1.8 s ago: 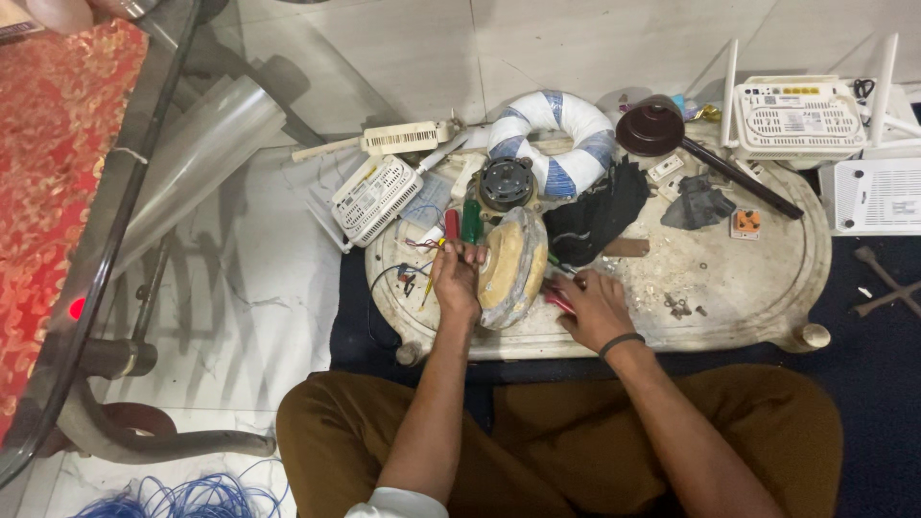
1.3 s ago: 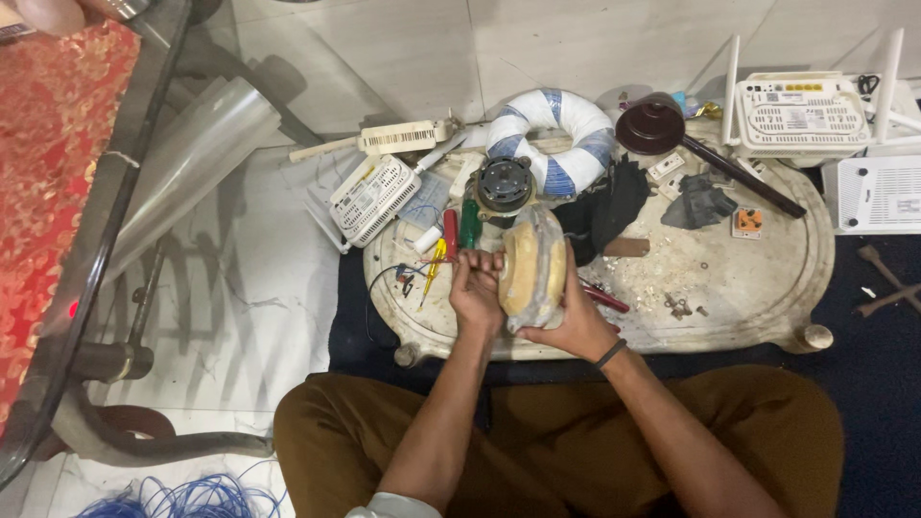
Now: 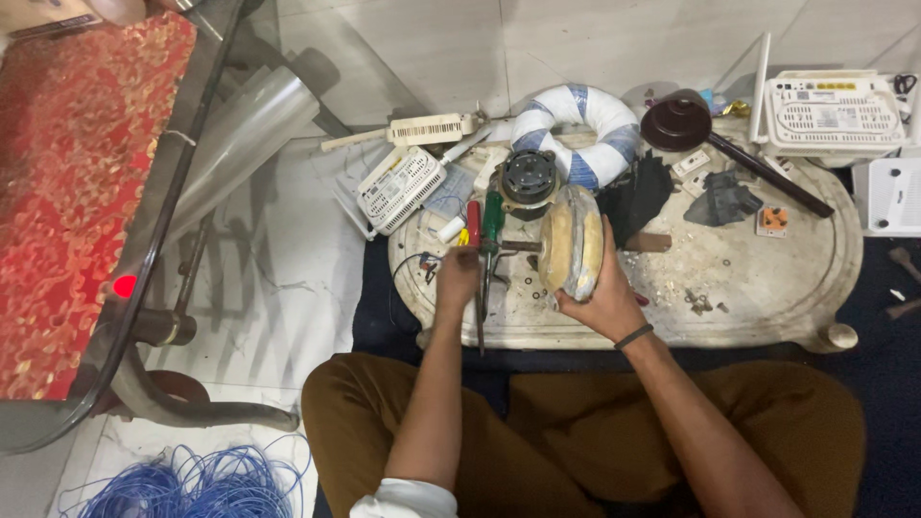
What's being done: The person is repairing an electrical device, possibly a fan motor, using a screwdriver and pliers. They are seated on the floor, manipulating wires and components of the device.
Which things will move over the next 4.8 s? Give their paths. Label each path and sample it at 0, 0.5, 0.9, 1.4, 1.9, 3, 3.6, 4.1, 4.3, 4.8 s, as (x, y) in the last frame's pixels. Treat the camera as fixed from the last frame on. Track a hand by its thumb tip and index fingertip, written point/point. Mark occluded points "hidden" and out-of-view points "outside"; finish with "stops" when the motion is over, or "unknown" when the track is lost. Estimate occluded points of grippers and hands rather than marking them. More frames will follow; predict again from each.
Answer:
round cream and grey fan motor housing: (571, 245) (574, 246) (573, 245) (573, 245) (575, 250) (588, 260) (586, 263) stops
large red-handled screwdriver: (475, 248) (468, 247) (425, 185) (509, 153) (557, 148) (616, 182) (629, 188) (614, 205) (615, 208) (581, 210)
left hand: (476, 259)/(471, 252) (468, 258)/(475, 253) (436, 207)/(436, 184) (492, 168)/(526, 144) (540, 163)/(579, 141) (602, 200)/(641, 197) (611, 206)/(647, 201) (604, 221)/(628, 231) (601, 228)/(626, 238) (606, 222)/(604, 236)

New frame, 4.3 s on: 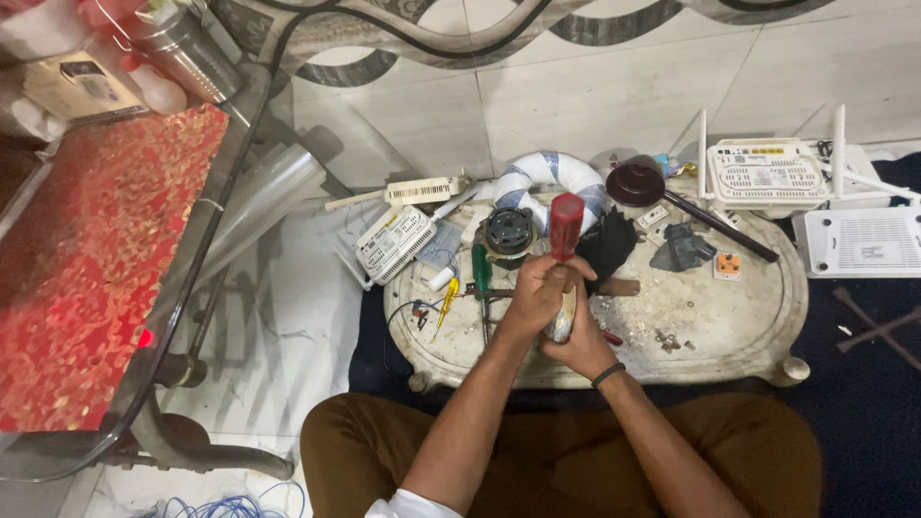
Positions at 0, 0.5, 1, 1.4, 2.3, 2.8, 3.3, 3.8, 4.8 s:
round cream and grey fan motor housing: (563, 305) (559, 308) (556, 317) (555, 320) (550, 303) (545, 286) (546, 318) (553, 323) (563, 328)
red-handled pliers: (610, 338) (610, 338) (610, 338) (610, 338) (610, 338) (610, 338) (610, 338) (610, 338) (583, 346)
large red-handled screwdriver: (561, 256) (542, 258) (545, 278) (542, 271) (573, 302) (555, 312) (559, 276) (549, 282) (577, 289)
left hand: (562, 271)/(588, 278) (570, 265)/(571, 277) (575, 276)/(568, 294) (569, 276)/(565, 303) (571, 306)/(583, 295) (569, 283)/(560, 303) (567, 285)/(564, 291) (562, 280)/(562, 296) (580, 290)/(588, 291)
right hand: (540, 340)/(573, 270) (538, 341)/(577, 269) (537, 346)/(568, 276) (532, 352)/(569, 273) (534, 334)/(536, 300) (530, 324)/(543, 267) (534, 332)/(553, 270) (584, 310)/(597, 269) (580, 354)/(593, 328)

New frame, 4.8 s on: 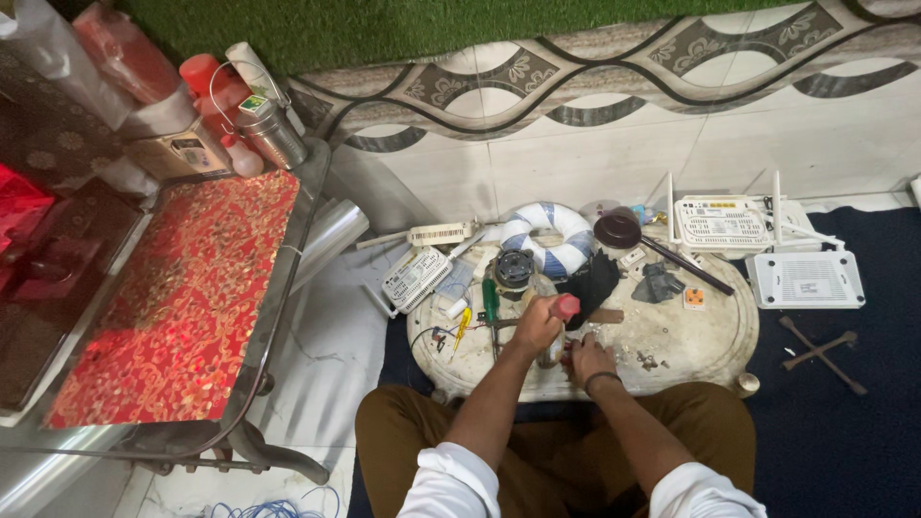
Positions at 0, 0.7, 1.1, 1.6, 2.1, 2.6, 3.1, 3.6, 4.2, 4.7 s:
red-handled pliers: (568, 360) (562, 356) (562, 355) (559, 352) (569, 351) (572, 354) (596, 276) (570, 239) (564, 243) (583, 241)
large red-handled screwdriver: (561, 309) (570, 311) (563, 315) (575, 331) (531, 323) (547, 317) (510, 311) (552, 294) (540, 294) (544, 287)
left hand: (563, 310)/(569, 311) (566, 299)/(567, 307) (565, 296)/(567, 311) (570, 296)/(568, 315) (546, 284)/(552, 307) (540, 282)/(543, 299) (539, 286)/(545, 307) (552, 297)/(557, 296) (574, 306)/(576, 282) (570, 310)/(570, 281)
right hand: (566, 367)/(577, 345) (558, 386)/(575, 353) (558, 385)/(576, 352) (556, 372)/(562, 328) (571, 389)/(582, 372) (570, 388)/(583, 374) (599, 321)/(607, 310) (572, 307)/(570, 286) (544, 302)/(549, 289) (549, 295)/(559, 289)

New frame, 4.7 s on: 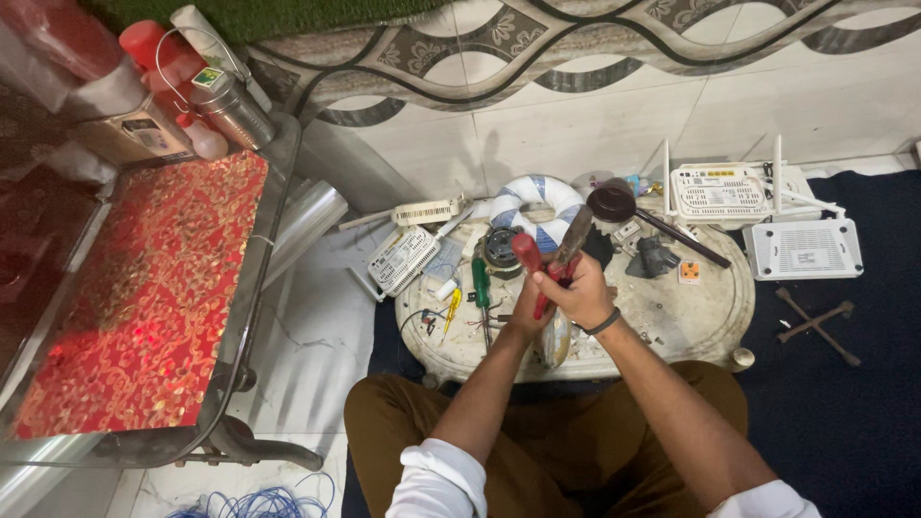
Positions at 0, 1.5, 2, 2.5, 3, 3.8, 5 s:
red-handled pliers: (564, 259) (576, 220) (575, 221) (583, 197) (609, 178) (597, 211) (614, 171)
large red-handled screwdriver: (534, 268) (542, 258) (539, 259) (542, 253) (547, 255) (552, 253) (541, 251)
left hand: (562, 290)/(562, 261) (552, 263)/(550, 278) (552, 263)/(547, 283) (555, 262)/(553, 279) (559, 263)/(555, 280) (560, 262)/(556, 279) (552, 263)/(549, 283)
right hand: (540, 277)/(550, 270) (598, 246)/(587, 192) (596, 242)/(592, 190) (597, 226)/(599, 171) (616, 206)/(619, 149) (613, 218)/(609, 190) (621, 196)/(614, 144)

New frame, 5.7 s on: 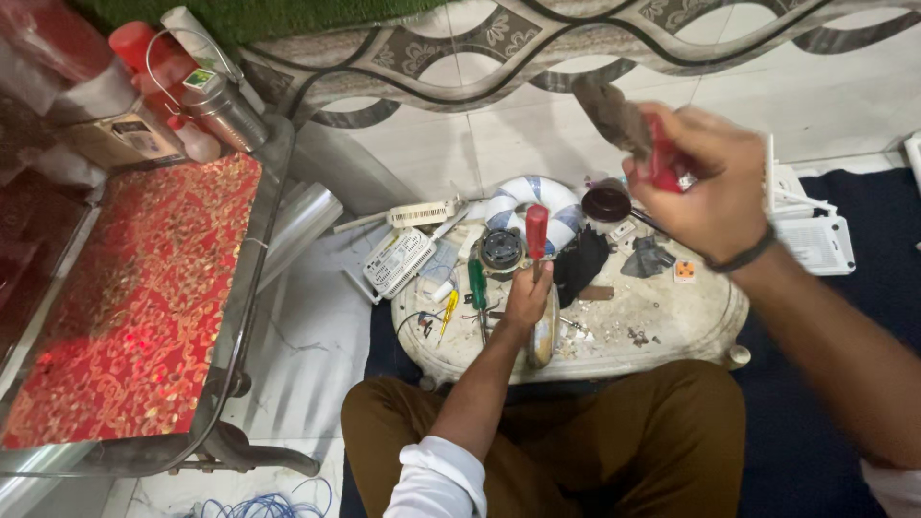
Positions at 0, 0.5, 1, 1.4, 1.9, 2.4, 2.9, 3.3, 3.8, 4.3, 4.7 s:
red-handled pliers: (646, 142) (672, 110) (669, 140) (694, 116) (651, 136) (617, 154) (661, 134) (591, 171) (618, 159) (616, 170) (612, 179)
right hand: (619, 175)/(610, 141) (640, 139)/(638, 98) (641, 171)/(631, 130) (677, 142)/(683, 107) (649, 168)/(654, 122) (628, 179)/(624, 137) (651, 160)/(657, 119) (605, 193)/(603, 161) (625, 196)/(630, 176) (614, 195)/(629, 186) (624, 207)/(624, 187)

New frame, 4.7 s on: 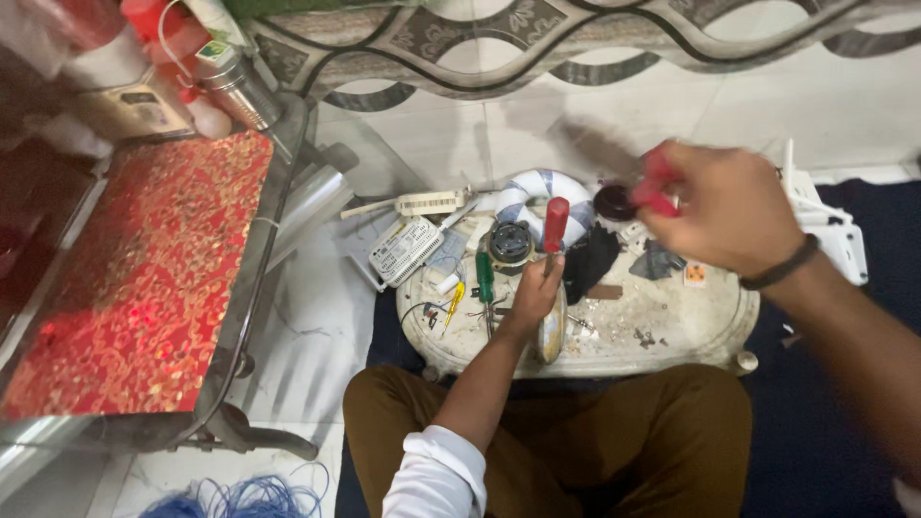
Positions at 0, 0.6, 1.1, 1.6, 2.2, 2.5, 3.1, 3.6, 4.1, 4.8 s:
round cream and grey fan motor housing: (550, 321) (553, 316) (554, 314) (557, 311) (561, 311) (565, 311) (561, 306) (563, 307) (565, 306) (570, 316)
red-handled pliers: (636, 173) (590, 209) (603, 227) (612, 216) (661, 165) (677, 174) (650, 225) (685, 250) (713, 259) (693, 189)
large red-handled screwdriver: (551, 249) (562, 247) (568, 245) (577, 233) (621, 192) (635, 203) (608, 227) (640, 248) (662, 253) (655, 210)
left hand: (564, 257)/(559, 275) (573, 288)/(571, 270) (564, 315)/(558, 268) (566, 314)/(562, 269) (571, 324)/(568, 268) (575, 326)/(577, 271) (577, 308)/(574, 259) (578, 309)/(574, 264) (579, 309)/(576, 265) (581, 333)/(584, 282)
right hand: (647, 202)/(648, 182) (568, 238)/(573, 216) (571, 245)/(574, 219) (577, 229)/(583, 208) (631, 167)/(630, 166) (655, 168)/(652, 169) (612, 220)/(620, 204) (644, 240)/(648, 231) (678, 248)/(679, 239) (663, 184)/(664, 186)

